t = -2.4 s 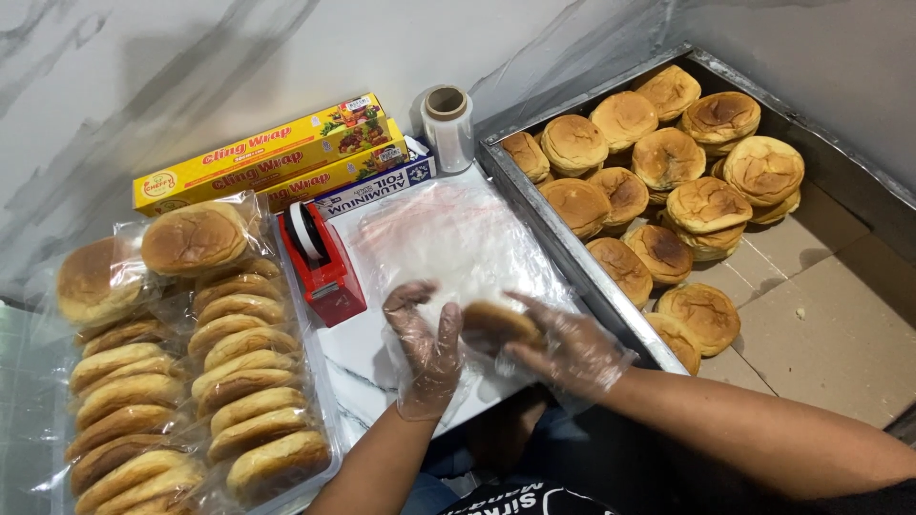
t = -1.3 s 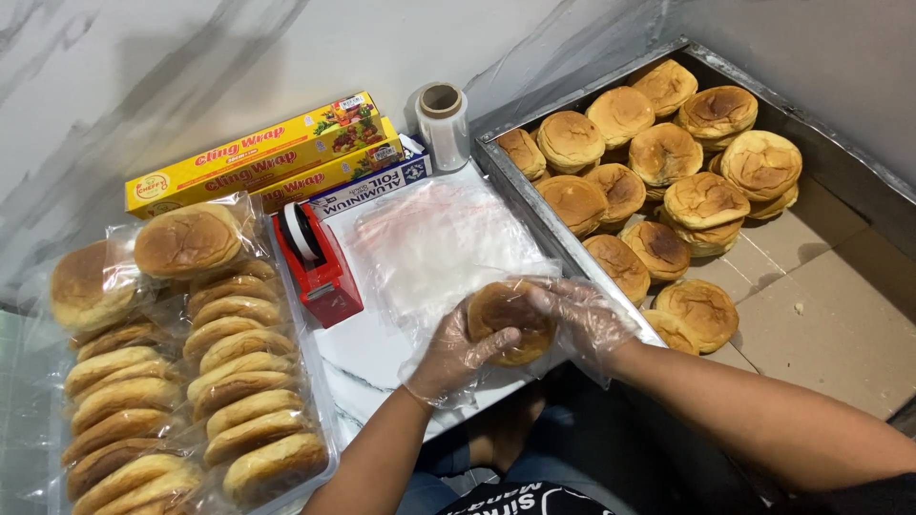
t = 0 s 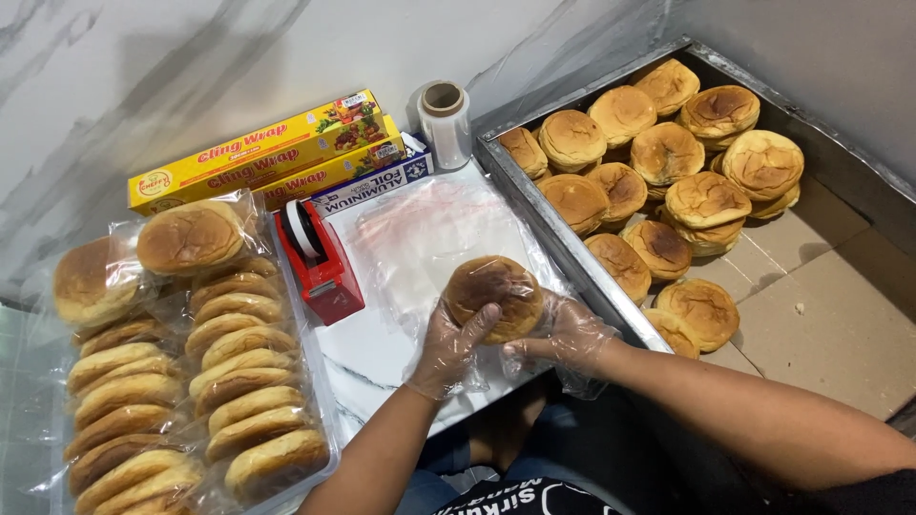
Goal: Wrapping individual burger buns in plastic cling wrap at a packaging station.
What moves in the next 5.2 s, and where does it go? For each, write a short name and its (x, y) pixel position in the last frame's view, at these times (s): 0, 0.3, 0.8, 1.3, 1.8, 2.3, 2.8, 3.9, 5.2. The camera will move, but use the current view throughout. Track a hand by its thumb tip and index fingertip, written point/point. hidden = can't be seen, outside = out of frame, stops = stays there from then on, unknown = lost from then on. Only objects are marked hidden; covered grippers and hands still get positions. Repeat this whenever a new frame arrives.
dark-topped bun in clear plastic: (492, 298) (480, 292) (453, 305) (133, 393) (156, 239) (156, 234) (166, 225) (178, 211) (171, 219)
left hand: (500, 304)/(489, 258) (477, 299)/(470, 264) (451, 307)/(437, 274) (81, 427)/(113, 382) (126, 248)/(144, 252) (174, 236)/(117, 270) (176, 230)/(98, 263) (224, 237)/(179, 193) (475, 336)/(437, 300)
right hand: (499, 348)/(501, 307) (505, 356)/(510, 316) (512, 340)/(514, 258) (523, 306)/(524, 260) (529, 305)/(531, 258) (529, 304)/(529, 261) (529, 305)/(526, 264) (523, 306)/(521, 272) (500, 306)/(495, 288)

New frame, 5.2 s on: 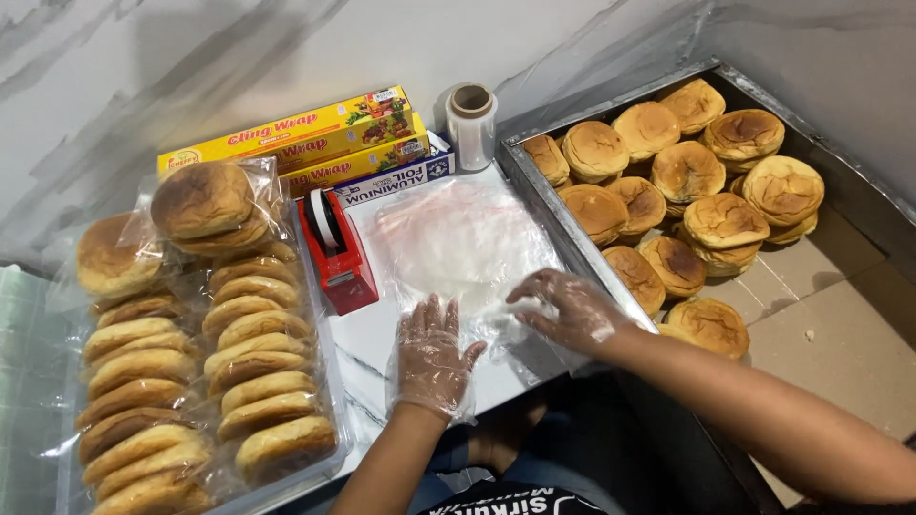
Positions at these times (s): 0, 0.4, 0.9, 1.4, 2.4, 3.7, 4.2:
clear plastic bag: hidden hidden hidden (470, 299) (487, 340) (497, 409) (480, 412)
left hand: (487, 341)/(451, 302) (481, 338)/(448, 296) (485, 341)/(447, 303) (359, 330)/(406, 276) (473, 356)/(472, 318) (454, 342)/(463, 362) (458, 335)/(461, 355)
right hand: (516, 312)/(512, 294) (469, 291)/(468, 267) (505, 238)/(476, 223) (537, 350)/(498, 330) (528, 338)/(506, 310) (513, 338)/(521, 351) (527, 381)/(504, 375)

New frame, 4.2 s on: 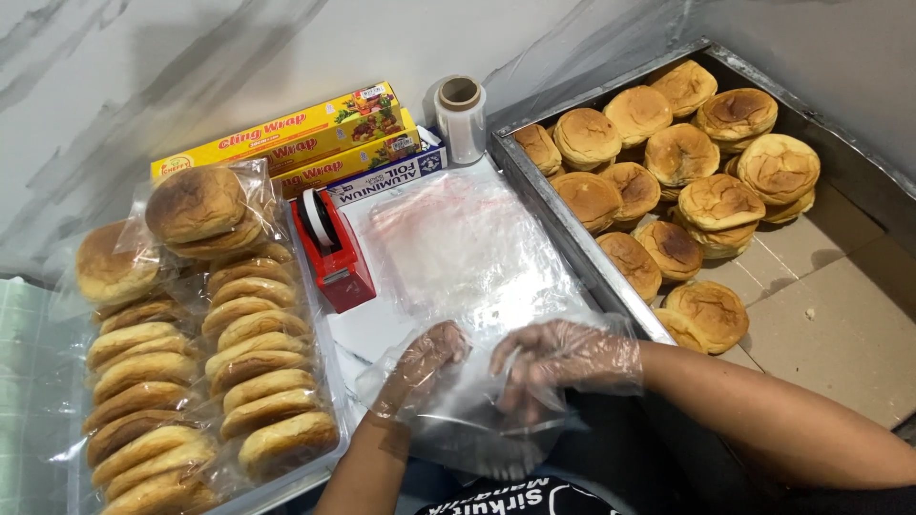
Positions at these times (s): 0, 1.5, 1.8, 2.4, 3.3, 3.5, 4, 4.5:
clear plastic bag: (479, 405) (505, 326) (513, 338) (511, 325) (495, 325) (486, 325) (483, 294) (483, 294)
left hand: (456, 329)/(460, 349) (430, 313)/(452, 299) (432, 320)/(463, 299) (454, 357)/(446, 283) (514, 372)/(530, 349) (529, 370)/(534, 341) (403, 333)/(404, 302) (421, 317)/(421, 289)
right hand: (523, 371)/(500, 366) (501, 364)/(477, 325) (515, 359)/(488, 339) (508, 381)/(472, 342) (510, 414)/(470, 321) (503, 390)/(471, 328) (568, 315)/(540, 302) (631, 253)/(637, 234)

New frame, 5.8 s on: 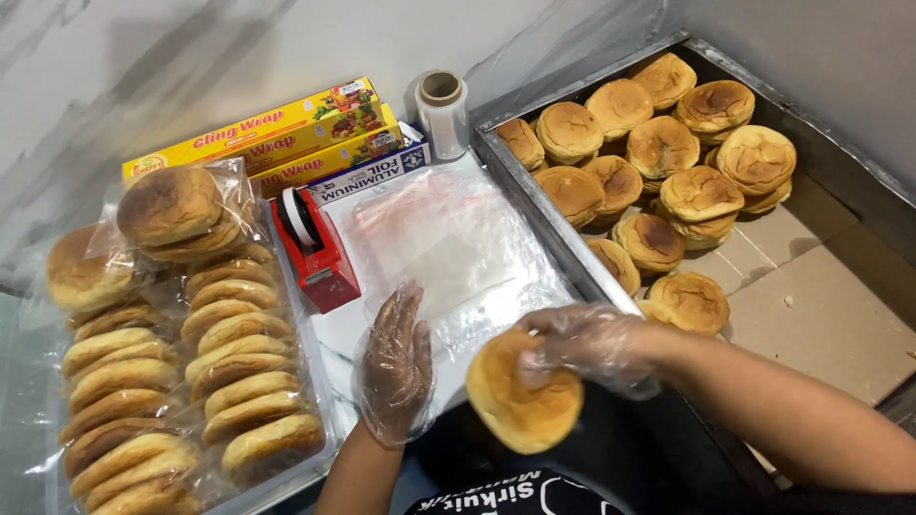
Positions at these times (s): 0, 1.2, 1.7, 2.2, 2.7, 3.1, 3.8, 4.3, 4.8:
golden burger bun: (524, 389) (472, 297) (458, 352) (459, 361) (464, 367) (464, 364) (473, 373) stops
clear plastic bag: (465, 293) (475, 315) (463, 356) (456, 363) (462, 365) (459, 366) (466, 372) stops
left hand: (419, 321)/(413, 289) (558, 408)/(554, 347) (421, 379)/(410, 316) (426, 388)/(420, 329) (427, 395)/(425, 335) (432, 382)/(429, 327) (448, 392)/(444, 337) stops
right hand: (526, 355)/(516, 324) (530, 311)/(509, 286) (497, 359)/(465, 300) (504, 372)/(488, 304) (521, 376)/(505, 312) (496, 369)/(500, 317) (501, 366)/(489, 313) (494, 371)/(497, 312) (492, 372)/(487, 310)

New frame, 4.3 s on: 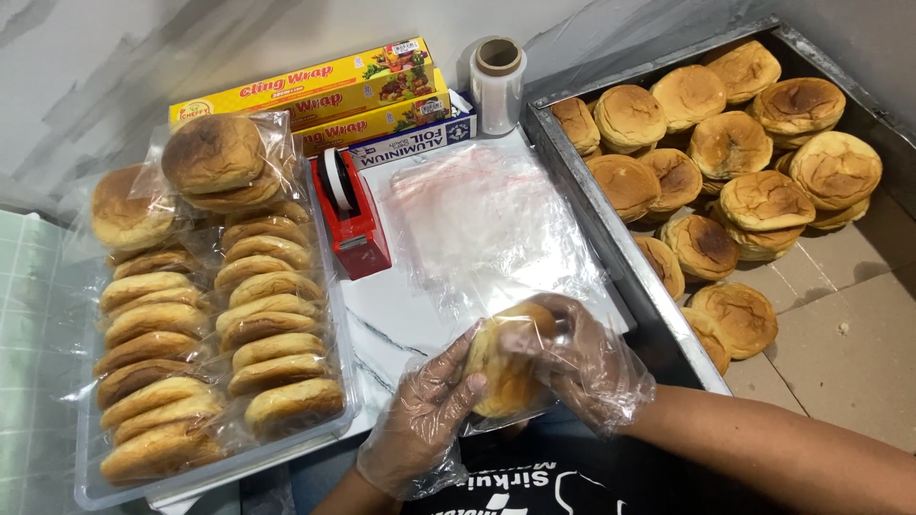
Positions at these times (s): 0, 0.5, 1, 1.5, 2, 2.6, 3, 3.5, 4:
golden burger bun: (511, 360) (510, 362) (534, 362) (536, 363) (479, 338) (410, 324) (443, 335) (483, 336) (500, 327)
clear plastic bag: (511, 362) (511, 363) (532, 366) (534, 366) (493, 340) (419, 320) (454, 329) (492, 333) (507, 327)
left hand: (485, 381)/(488, 321) (478, 379)/(483, 321) (516, 386)/(514, 324) (515, 384)/(514, 326) (442, 352)/(440, 302) (383, 353)/(362, 308) (410, 358)/(401, 309) (452, 353)/(443, 303) (480, 369)/(460, 303)
right hand: (528, 362)/(537, 301) (532, 364)/(531, 299) (535, 357)/(538, 303) (558, 338)/(550, 333) (587, 285)/(564, 292) (607, 267)/(580, 257) (558, 315)/(555, 298) (527, 348)/(513, 313) (535, 335)/(524, 305)

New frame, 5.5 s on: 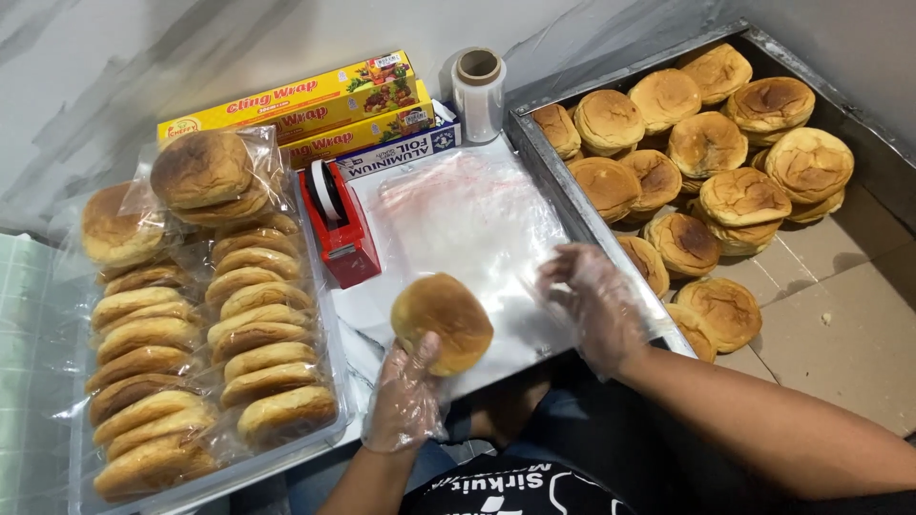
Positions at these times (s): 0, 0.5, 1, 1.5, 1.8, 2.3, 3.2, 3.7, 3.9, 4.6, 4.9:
golden burger bun: (441, 325) (464, 323) (500, 320) (493, 329) (471, 318) (479, 321) (482, 339) (480, 346) (484, 343) (497, 323) (485, 349)
clear plastic bag: (457, 315) (481, 310) (503, 305) (490, 322) (471, 316) (477, 320) (482, 338) (480, 344) (481, 344) (497, 326) (485, 350)
left hand: (434, 337)/(442, 311) (469, 336)/(469, 336) (438, 338)/(394, 288) (434, 327)/(444, 314) (416, 322)/(427, 318) (436, 336)/(435, 332) (428, 342)/(409, 338) (437, 349)/(418, 333) (446, 350)/(428, 334) (471, 345)/(425, 283) (478, 358)/(488, 324)
right hand: (573, 271)/(549, 254) (520, 330)/(489, 299) (553, 293)/(524, 285) (537, 313)/(515, 295) (533, 301)/(521, 294) (526, 303)/(517, 299) (530, 311)/(556, 330) (528, 322)/(525, 299) (492, 404)/(475, 351) (510, 332)/(488, 308) (502, 349)/(479, 341)

